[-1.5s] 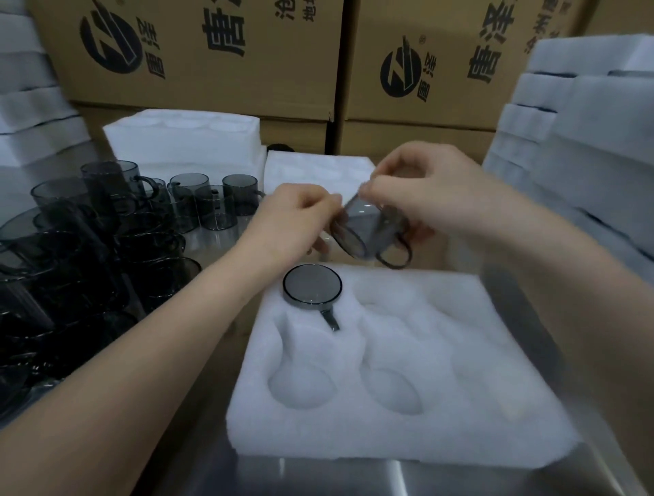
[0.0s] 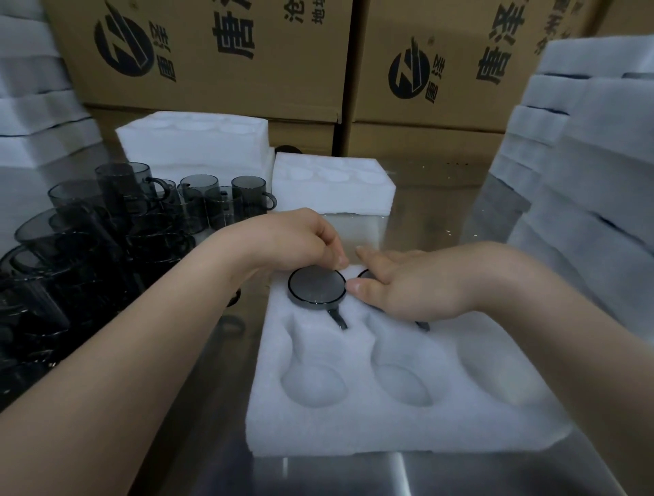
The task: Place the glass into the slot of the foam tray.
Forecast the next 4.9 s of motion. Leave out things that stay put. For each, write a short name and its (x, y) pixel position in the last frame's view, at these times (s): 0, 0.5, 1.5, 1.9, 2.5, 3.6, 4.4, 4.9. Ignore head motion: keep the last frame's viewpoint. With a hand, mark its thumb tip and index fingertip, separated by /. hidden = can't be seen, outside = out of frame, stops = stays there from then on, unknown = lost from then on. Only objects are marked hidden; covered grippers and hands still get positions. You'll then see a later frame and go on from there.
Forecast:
smoky gray glass mug: (223, 209) (223, 209) (262, 215) (277, 217) (358, 190) (355, 192) (344, 201) (352, 194)
left hand: (346, 264)/(346, 272) (285, 228)/(262, 203) (275, 226)/(247, 212) (278, 228)/(266, 226) (369, 209)/(345, 153) (371, 222)/(354, 179) (363, 213)/(340, 192) (371, 224)/(346, 180)
right hand: (344, 281)/(355, 245) (340, 281)/(346, 253) (357, 309)/(353, 292) (357, 279)/(347, 274) (369, 195)/(360, 179) (357, 226)/(359, 183) (409, 307)/(364, 270) (374, 196)/(363, 203)

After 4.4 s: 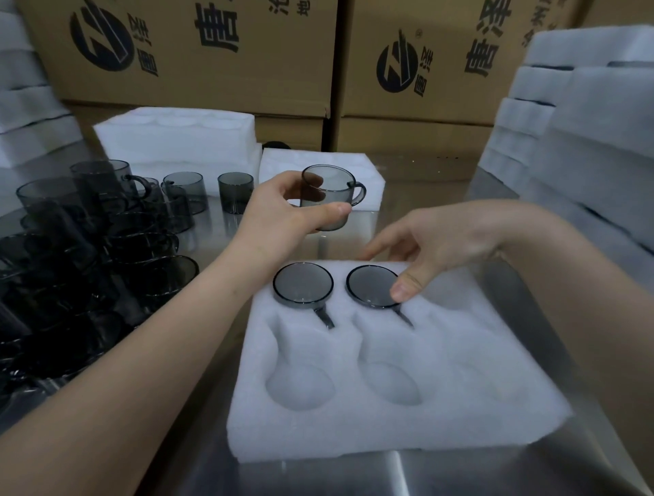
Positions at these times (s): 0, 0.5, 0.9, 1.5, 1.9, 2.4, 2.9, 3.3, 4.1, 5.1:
smoky gray glass mug: (328, 196) (336, 189) (345, 198) (333, 194) (321, 189) (319, 198) (332, 209) (334, 204) (341, 206) (358, 208)
left hand: (350, 209)/(326, 188) (358, 220)/(332, 175) (369, 226)/(356, 170) (354, 230)/(340, 171) (345, 216)/(331, 155) (317, 170)/(325, 181) (348, 215)/(332, 180) (354, 230)/(331, 177) (374, 231)/(360, 165) (367, 241)/(368, 157)
right hand: (396, 303)/(353, 267) (360, 190)/(350, 198) (366, 170)/(347, 189) (340, 212)/(335, 183) (346, 200)/(348, 223) (349, 192)/(336, 207) (358, 176)/(366, 213) (371, 169)/(361, 193) (348, 183)/(335, 200) (373, 167)/(367, 194)

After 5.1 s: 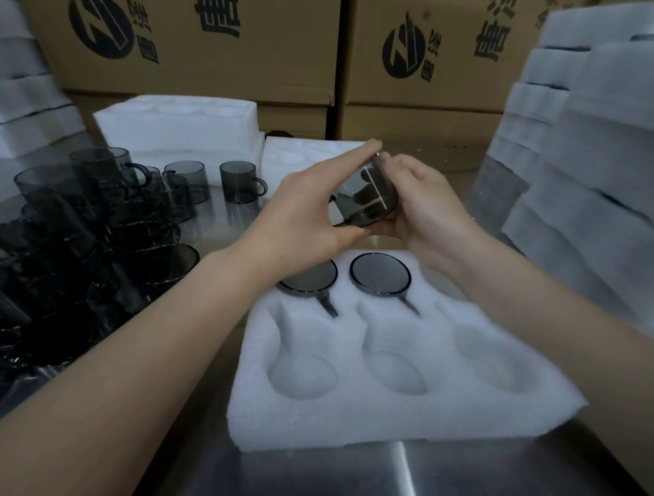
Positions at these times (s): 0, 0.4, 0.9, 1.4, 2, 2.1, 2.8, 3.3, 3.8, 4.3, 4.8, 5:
smoky gray glass mug: (362, 194) (346, 191) (344, 180) (347, 175) (349, 173) (338, 163) (350, 183) (341, 167) (346, 184) (351, 162) (336, 166) (356, 154)
left hand: (372, 229)/(373, 141) (359, 236)/(358, 157) (368, 211)/(364, 142) (372, 215)/(352, 106) (376, 208)/(367, 112) (371, 187)/(345, 90) (371, 221)/(362, 152) (367, 197)/(350, 151) (371, 219)/(363, 158) (374, 161)/(348, 155) (292, 119)/(319, 189) (315, 124)/(337, 192)
right hand: (378, 152)/(371, 179) (357, 153)/(326, 174) (363, 151)/(332, 160) (367, 139)/(327, 160) (373, 148)/(349, 151) (370, 145)/(341, 147) (340, 169)/(354, 174) (360, 161)/(339, 155) (352, 157)/(361, 175) (384, 136)/(344, 163) (340, 175)/(330, 167) (362, 156)/(346, 154)

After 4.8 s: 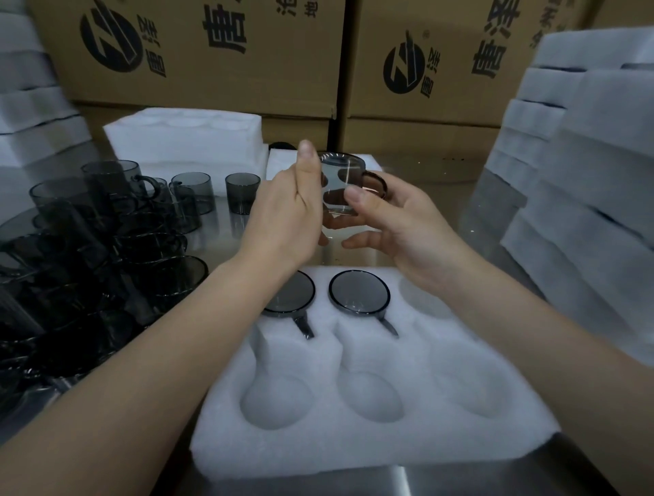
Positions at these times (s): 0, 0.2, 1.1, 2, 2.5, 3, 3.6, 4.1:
smoky gray glass mug: (342, 182) (361, 171) (436, 282) (432, 289) stops
smoky gray glass mug: (177, 280) (177, 280) (177, 280) (177, 280) (190, 278) (203, 275) (277, 244) (326, 200)
left hand: (301, 138)/(325, 204) (323, 143)/(342, 206) (338, 198)/(354, 217) (352, 219)/(352, 239) (285, 228)/(275, 232) (236, 261)/(241, 252) (309, 214)/(298, 186) (346, 225)/(317, 176)
right hand: (346, 192)/(335, 183) (368, 173)/(351, 170) (435, 284)/(397, 266) (387, 312)/(353, 252) (357, 252)/(362, 279) (359, 252)/(382, 282) (360, 251)/(401, 266) (360, 224)/(354, 212)

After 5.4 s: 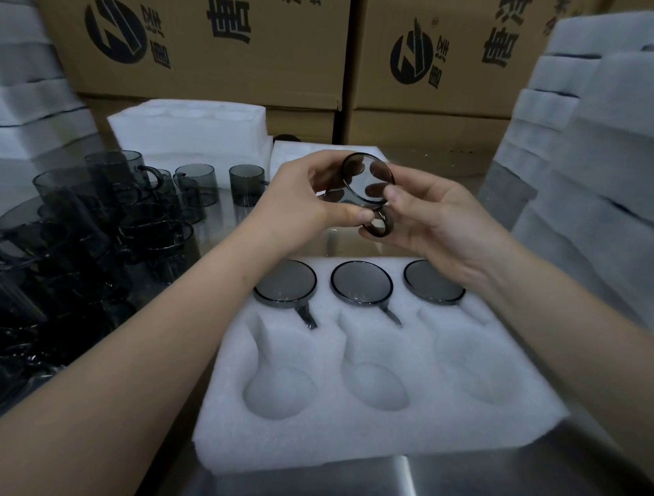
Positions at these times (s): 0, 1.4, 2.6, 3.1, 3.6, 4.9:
smoky gray glass mug: (363, 186) (352, 191) (352, 180) (378, 202) (379, 188) (384, 199)
left hand: (367, 220)/(367, 167) (361, 168)/(354, 173) (361, 204)/(328, 144) (371, 236)/(387, 173) (364, 217)/(375, 156) (404, 242)/(394, 177)
right hand: (382, 194)/(368, 173) (383, 175)/(371, 199) (381, 172)/(378, 157) (368, 189)/(388, 177) (401, 172)/(378, 158) (356, 193)/(375, 168)

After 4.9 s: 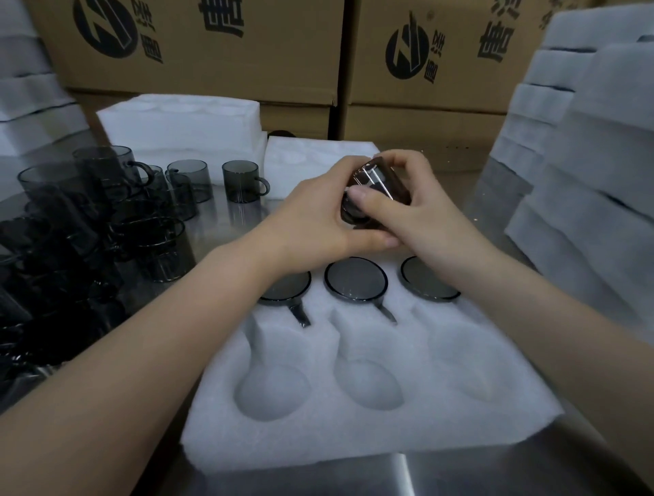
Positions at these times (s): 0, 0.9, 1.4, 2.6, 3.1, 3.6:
smoky gray glass mug: (376, 192) (390, 190) (379, 198) (382, 187) (377, 193) (384, 196)
left hand: (398, 238)/(388, 172) (397, 227)/(392, 142) (391, 227)/(391, 140) (392, 230)/(371, 116) (386, 224)/(381, 133) (393, 238)/(394, 129)
right hand: (349, 188)/(369, 162) (412, 132)/(355, 162) (388, 146)/(353, 161) (351, 212)/(362, 144) (373, 180)/(352, 168) (401, 156)/(367, 162)

